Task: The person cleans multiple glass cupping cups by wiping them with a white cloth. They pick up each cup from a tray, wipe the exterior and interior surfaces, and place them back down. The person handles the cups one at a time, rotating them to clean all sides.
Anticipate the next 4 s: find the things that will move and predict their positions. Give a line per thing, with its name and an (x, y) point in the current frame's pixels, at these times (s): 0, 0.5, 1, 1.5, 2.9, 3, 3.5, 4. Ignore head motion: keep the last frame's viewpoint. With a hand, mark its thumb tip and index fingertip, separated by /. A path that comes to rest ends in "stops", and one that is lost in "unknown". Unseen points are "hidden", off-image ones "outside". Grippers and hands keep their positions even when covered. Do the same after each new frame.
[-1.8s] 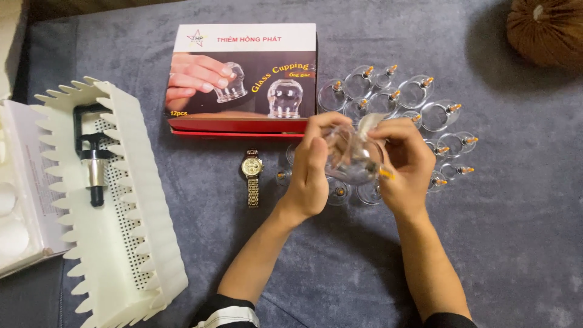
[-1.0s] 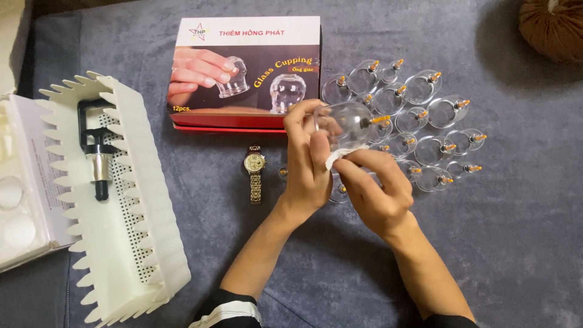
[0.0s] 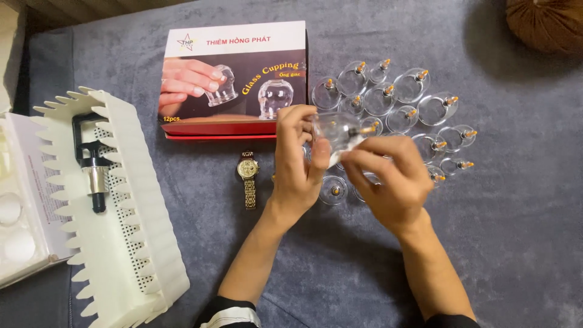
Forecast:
white wiping cloth: (346, 150) (413, 127) (385, 144) (362, 159) (422, 139) (421, 139) (405, 151) (407, 148)
clear cupping cup with orange valve: (335, 134) (320, 122) (338, 151) (343, 151) (374, 141) (372, 139) (363, 137) (366, 135)
left hand: (323, 141)/(312, 108) (348, 138)/(302, 112) (339, 149)/(348, 145) (371, 155)/(359, 143) (370, 158)/(379, 153) (364, 153)/(377, 152) (369, 166)/(351, 114) (370, 176)/(341, 107)
right hand: (345, 150)/(345, 154) (418, 132)/(447, 129) (336, 157)/(346, 153) (346, 161)/(348, 152) (411, 131)/(431, 129) (408, 133)/(429, 129) (392, 143)/(414, 143) (394, 143)/(419, 140)

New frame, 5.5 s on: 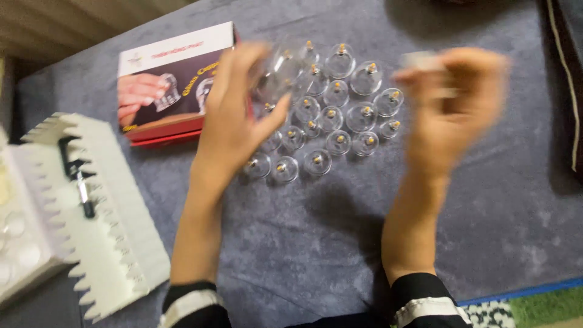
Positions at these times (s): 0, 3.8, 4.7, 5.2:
white wiping cloth: (426, 69) (350, 86) (256, 127) (259, 143)
clear cupping cup with orange valve: (279, 73) (318, 38) stops
clear cupping cup with orange valve: hidden outside (235, 123) (237, 130)
left hand: (288, 94)/(270, 50) outside (253, 138)/(232, 106) (227, 152)/(209, 120)
right hand: (424, 59)/(438, 68) (355, 92)/(351, 94) (258, 116)/(247, 118) (258, 168)/(255, 156)

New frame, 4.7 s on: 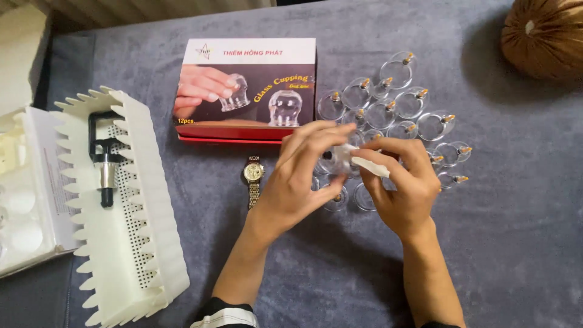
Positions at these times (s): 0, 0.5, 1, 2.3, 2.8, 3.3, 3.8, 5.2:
white wiping cloth: (363, 163) (351, 178) (373, 150) (387, 155) (363, 171) (382, 159) (394, 152) (387, 146)
clear cupping cup with orange valve: (339, 153) (343, 163) (361, 145) (367, 150) (353, 157) (367, 152) (378, 146) (369, 155)
left hand: (348, 172)/(350, 138) (341, 189)/(332, 150) (350, 170)/(356, 146) (358, 182)/(345, 133) (351, 180)/(336, 141) (359, 182)/(347, 132) (362, 181)/(348, 122) (361, 180)/(368, 142)
right hand: (367, 152)/(355, 152) (351, 207)/(335, 188) (374, 162)/(359, 161) (371, 168)/(367, 176) (343, 182)/(340, 199) (375, 173)/(360, 175) (389, 166)/(373, 168) (399, 162)/(368, 155)

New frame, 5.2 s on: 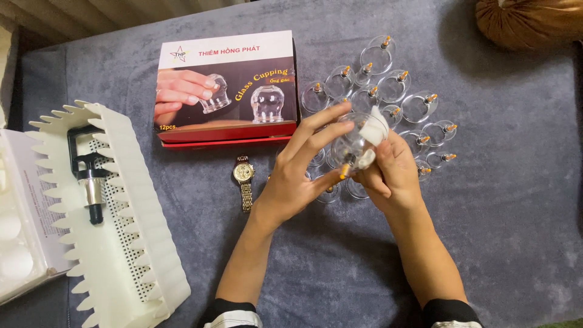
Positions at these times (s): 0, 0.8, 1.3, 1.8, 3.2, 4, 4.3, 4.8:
white wiping cloth: (373, 130) (420, 129) (363, 128) (362, 130) (349, 137) (335, 137) (349, 123) (341, 124)
clear cupping cup with orange valve: (356, 141) (342, 137) (343, 142) (348, 143) (335, 134) (340, 144) (339, 135) (327, 132)
left hand: (349, 167)/(353, 127) (341, 147)/(342, 135) (344, 151)/(353, 146) (352, 155)/(367, 158) (342, 149)/(341, 132) (340, 153)/(341, 150) (335, 146)/(339, 137) (335, 148)/(321, 133)
right hand: (386, 145)/(356, 142) (481, 170)/(417, 104) (368, 164)/(362, 109) (373, 157)/(353, 107) (348, 151)/(349, 113) (391, 152)/(341, 119) (382, 147)/(352, 108) (337, 182)/(347, 111)

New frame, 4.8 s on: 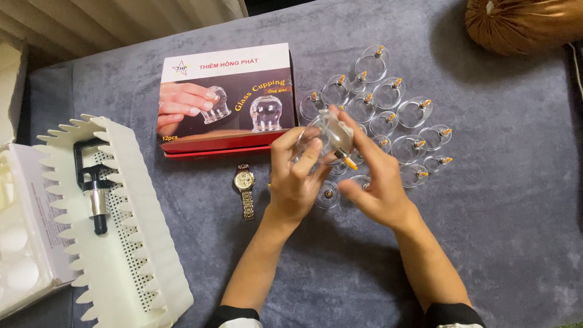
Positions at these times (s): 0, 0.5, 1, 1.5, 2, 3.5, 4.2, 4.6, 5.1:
white wiping cloth: (338, 130) (354, 132) (354, 152) (358, 141) (377, 136) (370, 138) (350, 139) (344, 141) (337, 145)
clear cupping cup with orange valve: (325, 138) (352, 139) (339, 147) (340, 145) (360, 145) (321, 117) (327, 148) (325, 151) (314, 151)
left hand: (334, 154)/(319, 139) (358, 175)/(344, 152) (335, 164)/(320, 131) (339, 170)/(311, 132) (352, 167)/(343, 152) (331, 153)/(291, 118) (345, 154)/(345, 148) (341, 151)/(346, 142) (333, 150)/(341, 151)
right hand: (336, 186)/(344, 118) (359, 164)/(362, 115) (348, 167)/(350, 146) (349, 163)/(357, 119) (352, 172)/(378, 124) (374, 143)/(388, 140) (349, 147)/(354, 148) (334, 162)/(339, 136) (367, 172)/(359, 120)

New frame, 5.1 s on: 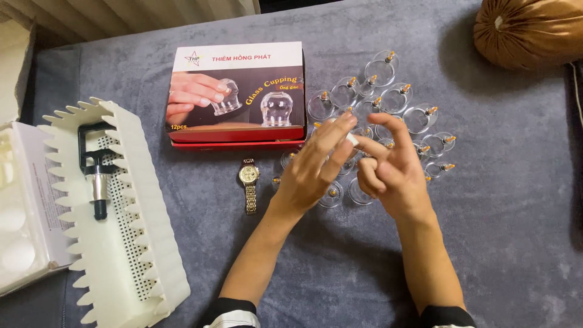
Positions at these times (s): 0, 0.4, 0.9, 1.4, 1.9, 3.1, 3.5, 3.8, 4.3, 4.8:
white wiping cloth: (351, 139) (338, 147) (343, 140) (349, 131) (342, 140) hidden hidden (350, 161) (414, 129) (368, 133)
clear cupping cup with orange valve: (330, 143) (323, 142) (332, 145) (329, 141) (320, 140) (334, 149) (330, 147) (330, 146) (331, 136) (346, 145)
left hand: (346, 144)/(359, 142) (336, 138)/(339, 130) (348, 147)/(355, 146) (346, 145)/(351, 140) (335, 135)/(338, 127) (348, 159)/(355, 161) (345, 155)/(351, 147) (348, 151)/(350, 146) (334, 151)/(311, 105) (366, 172)/(352, 119)
right hand: (380, 167)/(373, 116) (328, 170)/(338, 133) (357, 184)/(354, 132) (377, 180)/(379, 113) (345, 165)/(344, 154) (338, 181)/(324, 147) (336, 167)/(336, 132) (347, 166)/(336, 155) (409, 137)/(425, 142) (385, 137)/(381, 136)

